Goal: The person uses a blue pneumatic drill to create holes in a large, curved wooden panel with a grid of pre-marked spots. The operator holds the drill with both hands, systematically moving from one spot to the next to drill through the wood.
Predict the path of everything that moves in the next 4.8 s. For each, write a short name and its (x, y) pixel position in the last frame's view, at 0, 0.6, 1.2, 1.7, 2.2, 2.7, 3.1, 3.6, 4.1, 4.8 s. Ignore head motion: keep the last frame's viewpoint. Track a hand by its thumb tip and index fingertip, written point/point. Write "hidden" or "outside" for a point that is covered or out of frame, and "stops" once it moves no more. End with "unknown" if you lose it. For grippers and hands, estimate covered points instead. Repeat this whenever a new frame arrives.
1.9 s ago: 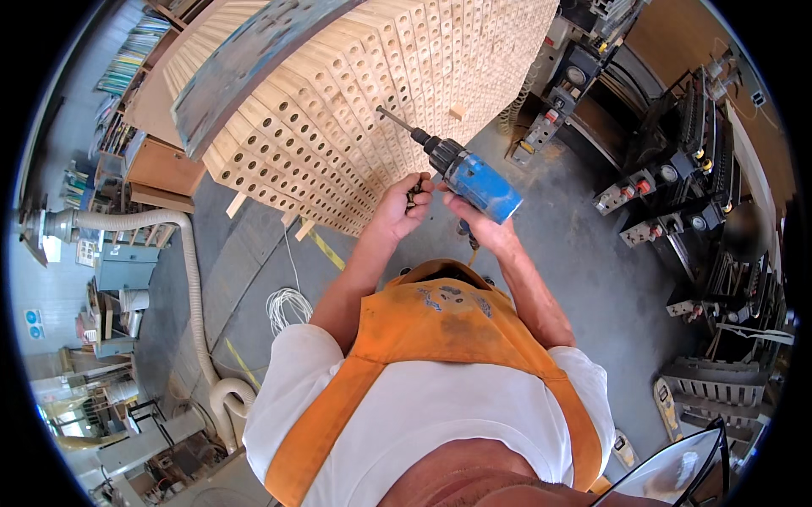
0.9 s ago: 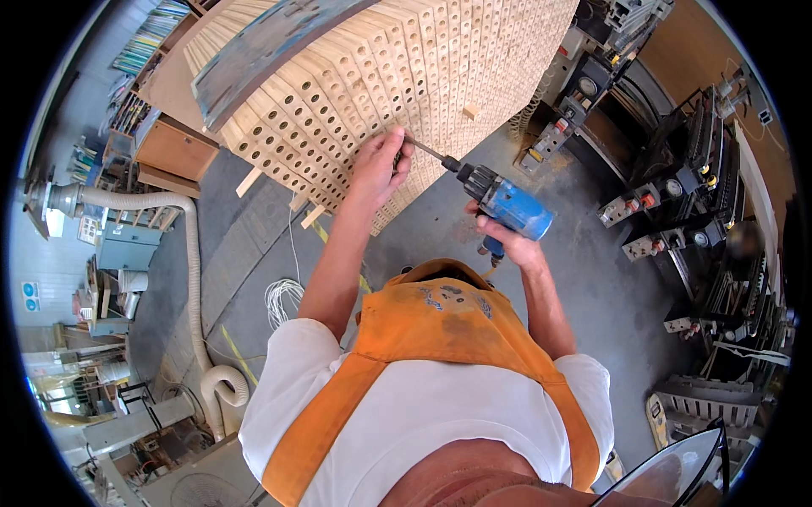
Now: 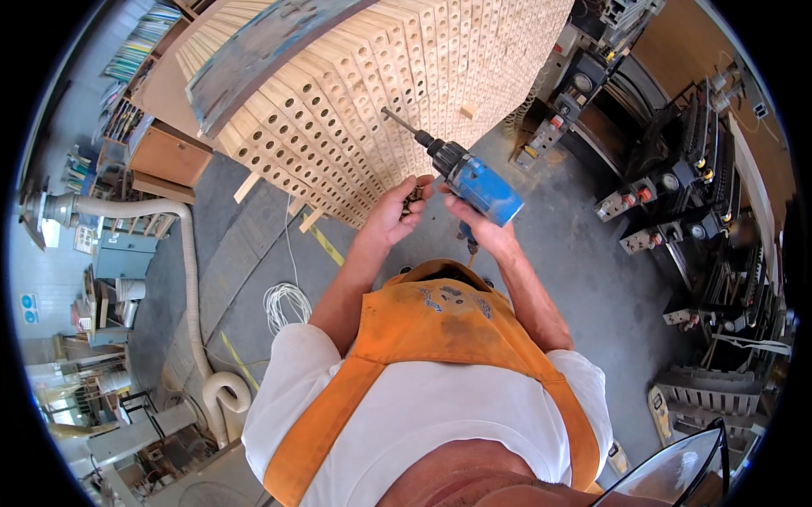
blue pneumatic drill: (476, 184) (500, 209) (473, 195) (464, 195) (488, 215) (476, 226) (462, 204) (465, 212) (498, 229) (467, 207)
handful of small metal threaded inserts: (411, 199) (377, 182) (381, 161) (395, 192) (366, 180) (371, 171) (372, 179) (371, 208) (371, 205) (364, 165)
left hand: (412, 180)/(429, 180) (381, 151)/(395, 156) (375, 131)/(393, 127) (394, 169)/(408, 165) (360, 150)/(377, 149) (374, 139)/(388, 143) (370, 153)/(385, 152) (380, 176)/(393, 178) (372, 169)/(386, 175) (360, 136)/(380, 129)
right hand: (448, 203)/(449, 181) (476, 231)/(472, 212) (444, 213)/(444, 193) (441, 215)/(439, 193) (460, 234)/(457, 212) (449, 240)/(449, 215) (431, 222)/(430, 205) (437, 225)/(440, 203) (472, 251)/(468, 233) (431, 223)/(432, 205)

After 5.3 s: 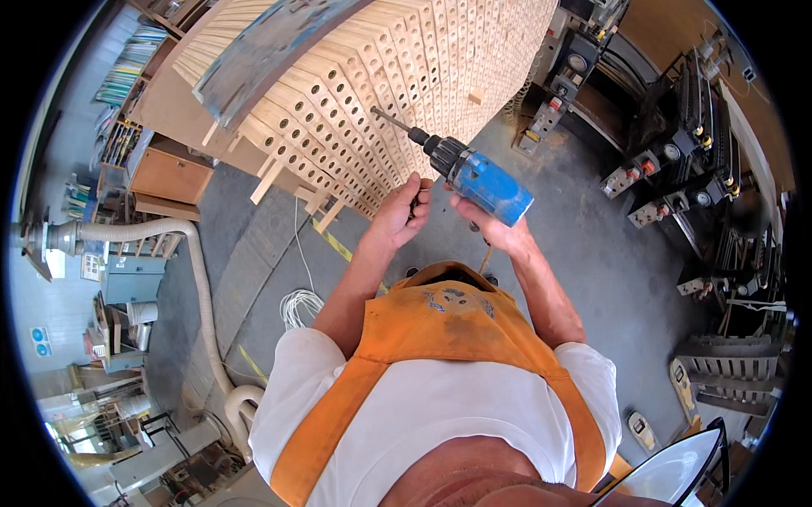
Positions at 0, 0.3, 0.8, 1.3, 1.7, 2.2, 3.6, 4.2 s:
blue pneumatic drill: (482, 181) (485, 192) (530, 196) (501, 172) (490, 170) (491, 165) (509, 155) (498, 156)
handful of small metal threaded inserts: (414, 205) (399, 195) (398, 173) (400, 140) (422, 193) (410, 191) (406, 127) (430, 176)
left hand: (418, 180)/(430, 185) (402, 169)/(417, 168) (406, 136)/(419, 145) (399, 113)/(413, 112) (423, 165)/(436, 177) (415, 164)/(431, 162) (399, 94)/(413, 86) (433, 147)/(445, 149)
right hand: (457, 203)/(453, 179) (461, 207)/(464, 184) (505, 219)/(499, 201) (467, 191)/(464, 174) (465, 191)/(462, 172) (465, 187)/(465, 166) (481, 172)/(476, 157) (474, 176)/(472, 156)

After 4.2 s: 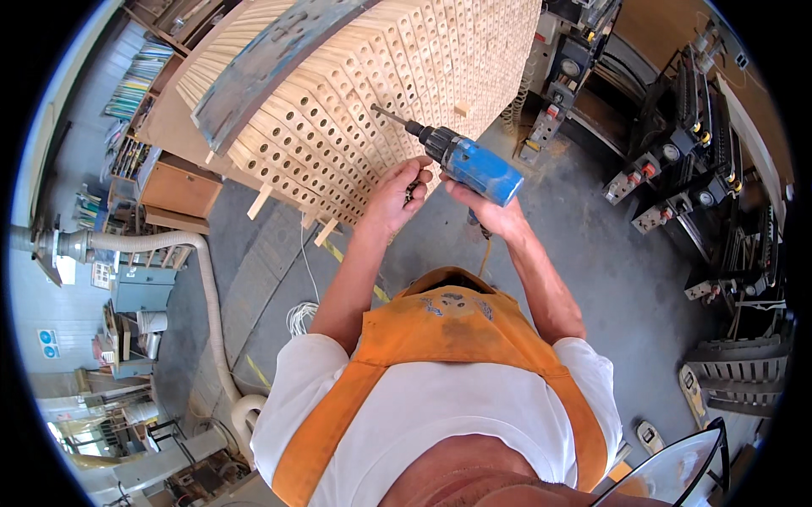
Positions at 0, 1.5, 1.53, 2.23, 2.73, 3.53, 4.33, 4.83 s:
blue pneumatic drill: (475, 166) (488, 166) (486, 167) (482, 156) (526, 173) (493, 145) (503, 157) (537, 167)
handful of small metal threaded inserts: (412, 189) (402, 164) (406, 169) (417, 191) (399, 153) (423, 168) (411, 160) (419, 141)
left hand: (414, 161)/(427, 162) (403, 135)/(415, 137) (406, 141)/(418, 144) (419, 163)/(431, 168) (400, 116)/(413, 120) (424, 141)/(433, 149) (409, 128)/(422, 134) (418, 109)/(430, 116)
right hand: (451, 187)/(449, 168) (464, 185)/(462, 164) (463, 185)/(461, 164) (460, 176)/(456, 158) (500, 195)/(494, 178) (468, 165)/(466, 151) (478, 175)/(475, 158) (515, 188)/(508, 172)

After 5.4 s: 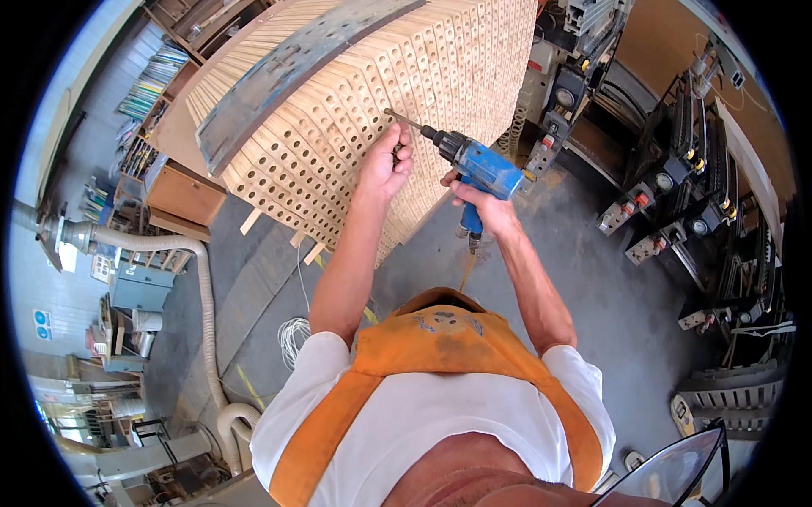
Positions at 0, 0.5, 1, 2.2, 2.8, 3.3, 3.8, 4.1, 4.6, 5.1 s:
blue pneumatic drill: (481, 167) (474, 165) (509, 187) (496, 178) (497, 179) (481, 144) (478, 145) (477, 150) (482, 160) (484, 157)
handful of small metal threaded inserts: (396, 153) (410, 186) (391, 166) (384, 175) (393, 136) (415, 172) (427, 238) (416, 260) (414, 284) (418, 283)
left hand: (396, 125)/(408, 126) (411, 161)/(423, 161) (392, 134)/(406, 142) (385, 146)/(398, 149) (386, 107)/(404, 109) (417, 148)/(429, 152) (434, 220)/(446, 225) (426, 242)/(436, 240) (424, 268)/(433, 269) (427, 267)/(435, 268)
right hand: (454, 185)/(451, 173) (449, 186)/(448, 172) (484, 208)/(479, 193) (470, 196)/(469, 180) (468, 197)/(465, 181) (455, 167)/(452, 152) (453, 167)/(448, 155) (451, 168)/(449, 154) (456, 177)/(453, 166) (457, 175)/(454, 161)

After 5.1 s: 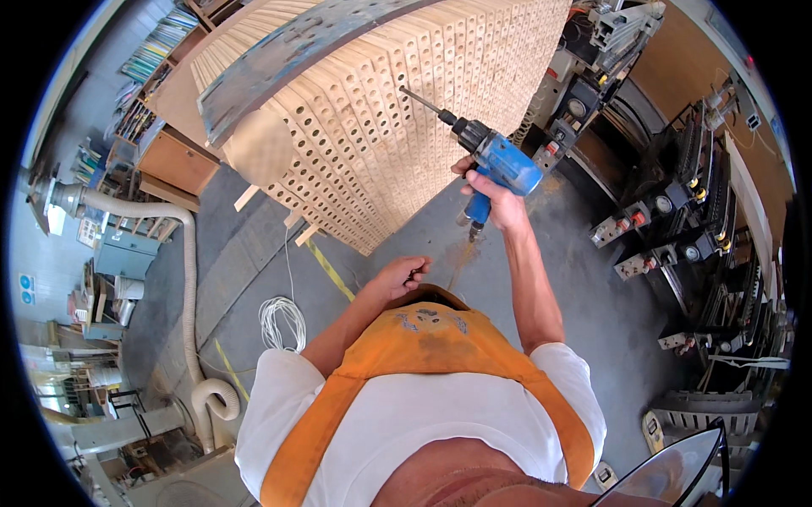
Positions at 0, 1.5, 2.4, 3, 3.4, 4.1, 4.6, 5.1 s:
blue pneumatic drill: (499, 160) (510, 217) (480, 168) (503, 203) (492, 209) (469, 175) (491, 210) (466, 189)
handful of small metal threaded inserts: (411, 276) (406, 167) (431, 237) (377, 162) (393, 148) (406, 204) (371, 172) (375, 151)
left hand: (422, 261)/(430, 263) (412, 140)/(421, 151) (439, 218)/(446, 229) (378, 139)/(394, 143) (389, 120)/(407, 126) (412, 181)/(425, 180) (369, 141)/(385, 145) (370, 118)/(389, 116)
right hand: (470, 174)/(468, 159) (486, 233)/(484, 212) (453, 187)/(453, 171) (476, 222)/(474, 203) (462, 224)/(464, 204) (439, 195)/(442, 176) (462, 230)/(460, 210) (434, 206)/(434, 191)

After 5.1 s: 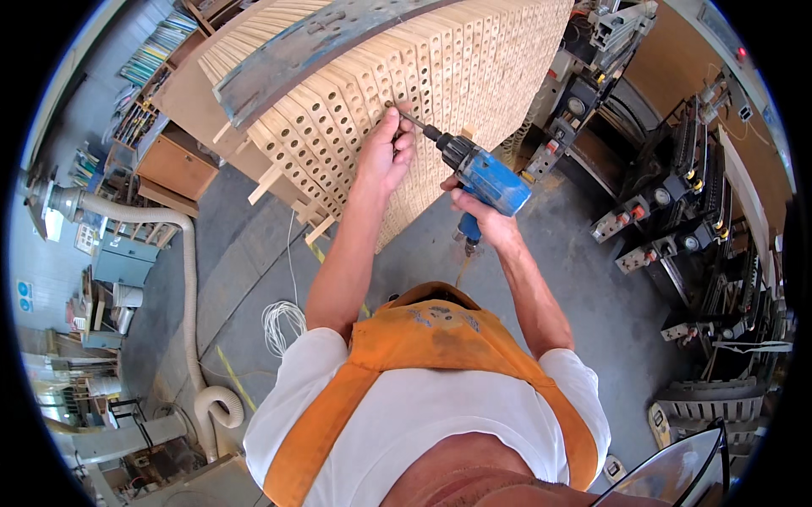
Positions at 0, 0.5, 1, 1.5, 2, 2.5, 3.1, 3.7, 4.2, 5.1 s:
blue pneumatic drill: (485, 177) (477, 176) (479, 190) (507, 208) (474, 191) (465, 188) (496, 208) (481, 227) (459, 199) (456, 213)
handful of small metal threaded inserts: (395, 142) (429, 234) (412, 206) (390, 169) (381, 153) hidden hidden hidden hidden hidden
left hand: (390, 110)/(408, 109) (438, 213)/(444, 221) (397, 167)/(410, 174) (390, 137)/(405, 149) (378, 124)/(395, 120) (424, 231)/(432, 237) (369, 158)/(384, 159) (377, 139)/(395, 146) (389, 173)/(400, 167) (384, 178)/(395, 179)
right hand: (455, 194)/(454, 180) (454, 195)/(453, 178) (457, 207)/(461, 187) (479, 227)/(476, 208) (444, 206)/(442, 189) (440, 207)/(445, 191) (469, 232)/(467, 211) (455, 239)/(456, 220) (431, 218)/(430, 199) (436, 225)/(437, 203)

